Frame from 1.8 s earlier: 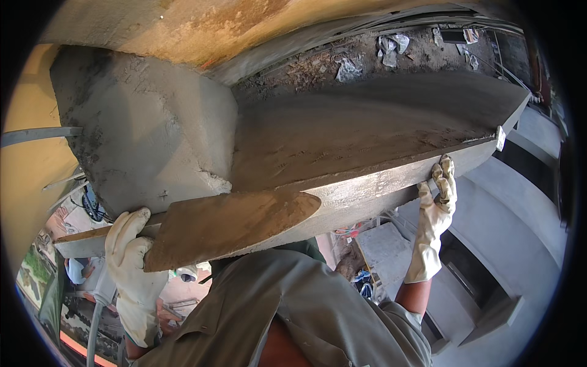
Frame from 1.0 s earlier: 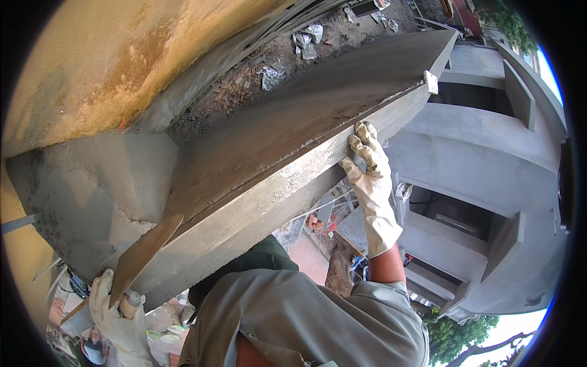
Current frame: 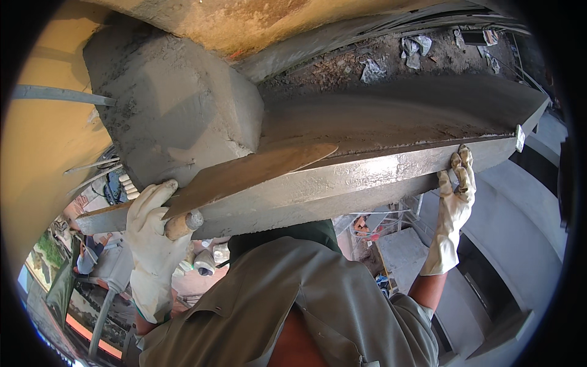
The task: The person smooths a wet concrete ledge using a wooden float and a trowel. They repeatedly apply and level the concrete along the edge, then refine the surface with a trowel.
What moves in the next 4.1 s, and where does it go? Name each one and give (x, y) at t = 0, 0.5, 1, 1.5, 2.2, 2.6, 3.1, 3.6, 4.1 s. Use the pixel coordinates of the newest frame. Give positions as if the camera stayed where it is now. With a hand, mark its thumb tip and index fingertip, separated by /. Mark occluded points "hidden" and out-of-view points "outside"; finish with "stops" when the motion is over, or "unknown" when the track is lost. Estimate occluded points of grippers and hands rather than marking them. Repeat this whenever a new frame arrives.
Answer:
pointed steel trowel with wooden handle: (234, 179) (235, 173) (238, 173) (230, 175) (230, 180) (211, 161) (112, 164) (462, 214) (475, 247)
long cement-stained straightedge: (316, 183) (310, 185) (309, 176) (344, 174) (345, 175) (327, 149) (488, 130) stops
left hand: (198, 220)/(172, 210) (192, 216)/(170, 211) (192, 219)/(174, 214) (182, 219)/(170, 209) (181, 222)/(170, 201) (173, 214)/(161, 202) (168, 255)/(160, 242) (417, 238)/(423, 226) (462, 239)/(483, 214)
right hand: (442, 173)/(452, 159) (444, 172)/(454, 155) (443, 172)/(453, 154) (439, 174)/(450, 157) (437, 176)/(449, 157) (433, 167)/(446, 150) (444, 172)/(458, 154) (435, 251)/(435, 215) (465, 233)/(463, 226)

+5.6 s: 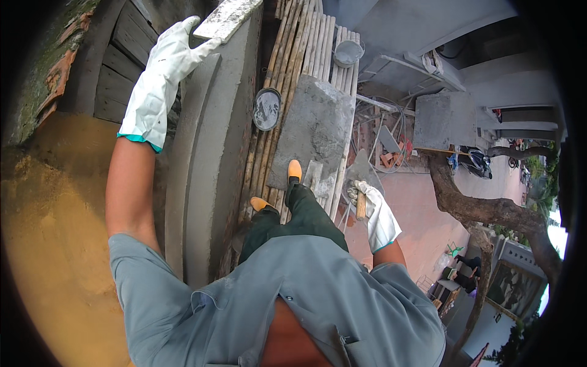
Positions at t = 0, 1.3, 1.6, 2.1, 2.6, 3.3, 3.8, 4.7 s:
pointed steel trowel with wooden handle: (361, 179) (317, 143) (278, 121) (267, 100) hidden hidden hidden hidden
white rectangular plastering float: (227, 17) (229, 12) (230, 15) (221, 16) (148, 145) (192, 170) (215, 145) (219, 127)
left hand: (214, 42)/(193, 17) (215, 37)/(205, 17) (217, 41)/(206, 19) (215, 34)/(202, 18) (145, 163)/(148, 145) (186, 196)/(184, 169) (199, 139)/(208, 124) (209, 116)/(218, 110)
right hand: (358, 183)/(355, 185) (312, 145)/(312, 150) (284, 125)/(280, 130) (300, 119)/(300, 120) (235, 128)/(218, 107) (247, 126)/(222, 108) stops

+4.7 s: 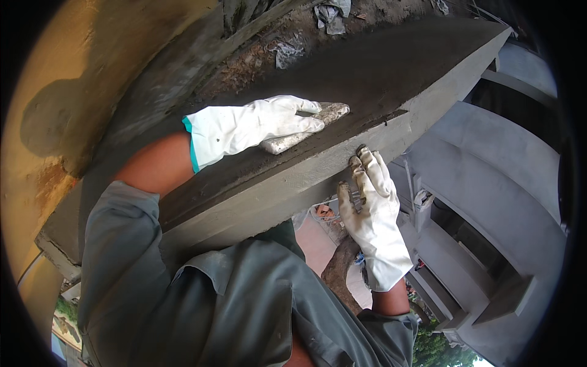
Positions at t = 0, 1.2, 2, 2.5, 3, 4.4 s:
white rectangular plastering float: (307, 127) (292, 152) (179, 207) (195, 205) (163, 221) (145, 233)
left hand: (323, 123)/(327, 118) (282, 140)/(296, 143) (174, 216)/(182, 197) (186, 217)/(197, 190) (152, 237)/(157, 202) (97, 280)/(81, 266)
right hand: (348, 190)/(355, 159) (358, 184)/(361, 163) (362, 178)/(367, 156) (367, 174)/(372, 151) (367, 169)/(371, 148) (174, 259)/(156, 211)

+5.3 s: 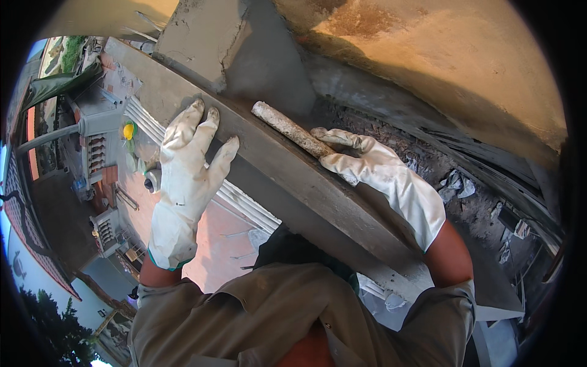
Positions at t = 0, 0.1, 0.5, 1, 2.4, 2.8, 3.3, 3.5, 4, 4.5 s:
white rectangular plastering float: (301, 136) (289, 122) (264, 119) (274, 110) (260, 120) (257, 120) (274, 124) (261, 125) (298, 151) (301, 148)
right hand: (324, 147)/(309, 142) (319, 145)/(303, 137) (298, 153)/(283, 130) (296, 149)/(284, 124) (272, 135)/(267, 120) (267, 138)/(264, 120) (270, 140)/(281, 119) (279, 151)/(276, 123) (321, 179)/(314, 146) (320, 172)/(314, 144)

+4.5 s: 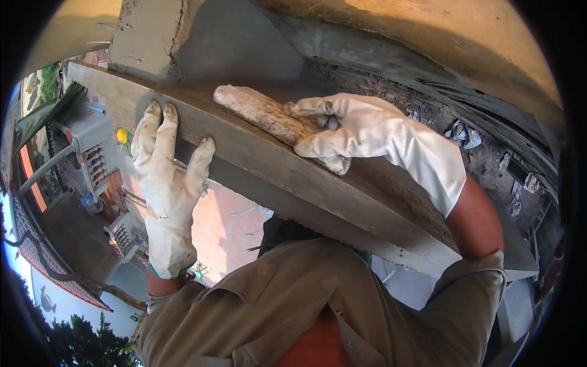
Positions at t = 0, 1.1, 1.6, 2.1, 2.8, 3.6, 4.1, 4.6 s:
pointed steel trowel with wooden handle: hidden hidden hidden hidden (420, 233) (406, 176) (404, 186) (368, 204)
white rectangular plastering float: (280, 127) (415, 201) (490, 213) (443, 303) (356, 272) (307, 230) (320, 226) (332, 220)
left hand: (201, 141)/(171, 107) (195, 135)/(172, 105) (175, 118)/(159, 93) (406, 321)/(432, 298) (377, 251)/(376, 243) (391, 168)/(394, 158) (390, 177)/(390, 173) (353, 186)/(355, 180)
right hand: (303, 154)/(296, 118) (426, 228)/(418, 195) (483, 271)/(487, 202) (426, 336)/(434, 305) (351, 275)/(351, 270) (305, 232)/(302, 231) (319, 226)/(316, 224) (333, 219)/(327, 220)

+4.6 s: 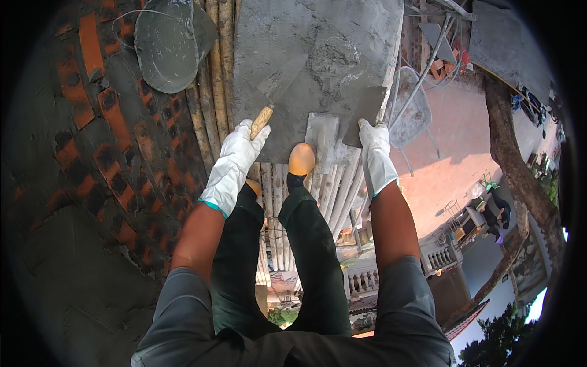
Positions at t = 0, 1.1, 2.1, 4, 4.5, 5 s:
pointed steel trowel with wooden handle: (278, 89) (386, 186) hidden hidden hidden hidden
left hand: (264, 131)/(254, 129) (307, 236)/(288, 216) unknown
right hand: (362, 120)/(369, 124) (364, 133)/(368, 113) unknown

